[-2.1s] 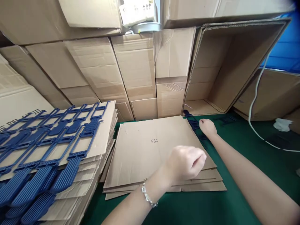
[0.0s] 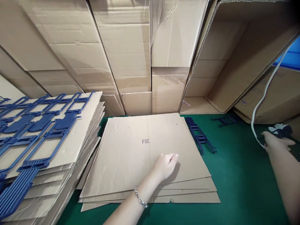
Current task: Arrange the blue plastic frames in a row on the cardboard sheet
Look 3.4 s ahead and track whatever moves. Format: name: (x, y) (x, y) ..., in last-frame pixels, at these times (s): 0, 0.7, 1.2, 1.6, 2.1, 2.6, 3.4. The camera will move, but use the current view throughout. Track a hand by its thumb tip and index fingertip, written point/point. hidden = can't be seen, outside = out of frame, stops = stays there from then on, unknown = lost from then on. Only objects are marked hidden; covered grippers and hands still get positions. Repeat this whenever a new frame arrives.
blue plastic frame: (226, 121) (226, 121) (227, 122) (223, 128) (196, 131) (196, 129) (167, 169)
blue plastic frame: (280, 132) (198, 136) (198, 136) (198, 136) hidden hidden (166, 169)
blue plastic frame: (202, 139) hidden hidden hidden hidden hidden (167, 169)
blue plastic frame: (193, 128) hidden hidden hidden hidden hidden (168, 167)
left hand: (176, 154)/(174, 166) (176, 155)/(177, 167) (176, 154)/(177, 166) (176, 154)/(177, 166) (177, 155)/(177, 167) (178, 157)/(177, 168) (168, 161)/(179, 165)
right hand: (257, 129)/(284, 134) (195, 136)/(203, 133) (215, 123)/(220, 123) (219, 130)/(228, 128) (195, 133)/(203, 125) (194, 137)/(202, 124) (181, 152)/(166, 146)

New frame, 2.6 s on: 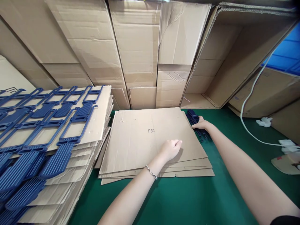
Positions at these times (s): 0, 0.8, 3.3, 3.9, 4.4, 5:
blue plastic frame: (195, 120) (172, 148) (118, 123) stops
blue plastic frame: hidden (172, 149) (127, 113) (148, 120) (138, 121) (122, 122)
blue plastic frame: hidden (172, 148) (131, 109) (138, 111) (159, 111) (133, 111)
blue plastic frame: hidden (172, 149) (129, 109) (135, 111) (156, 109) (129, 109)
left hand: (181, 141)/(180, 150) (174, 142)/(182, 145) (142, 113)/(136, 109) (147, 117)/(137, 109) (161, 125)/(155, 111) (136, 109)/(140, 115)
right hand: (193, 127)/(200, 116) (184, 136)/(171, 131) (146, 118)/(142, 118) (150, 131)/(151, 121) unknown

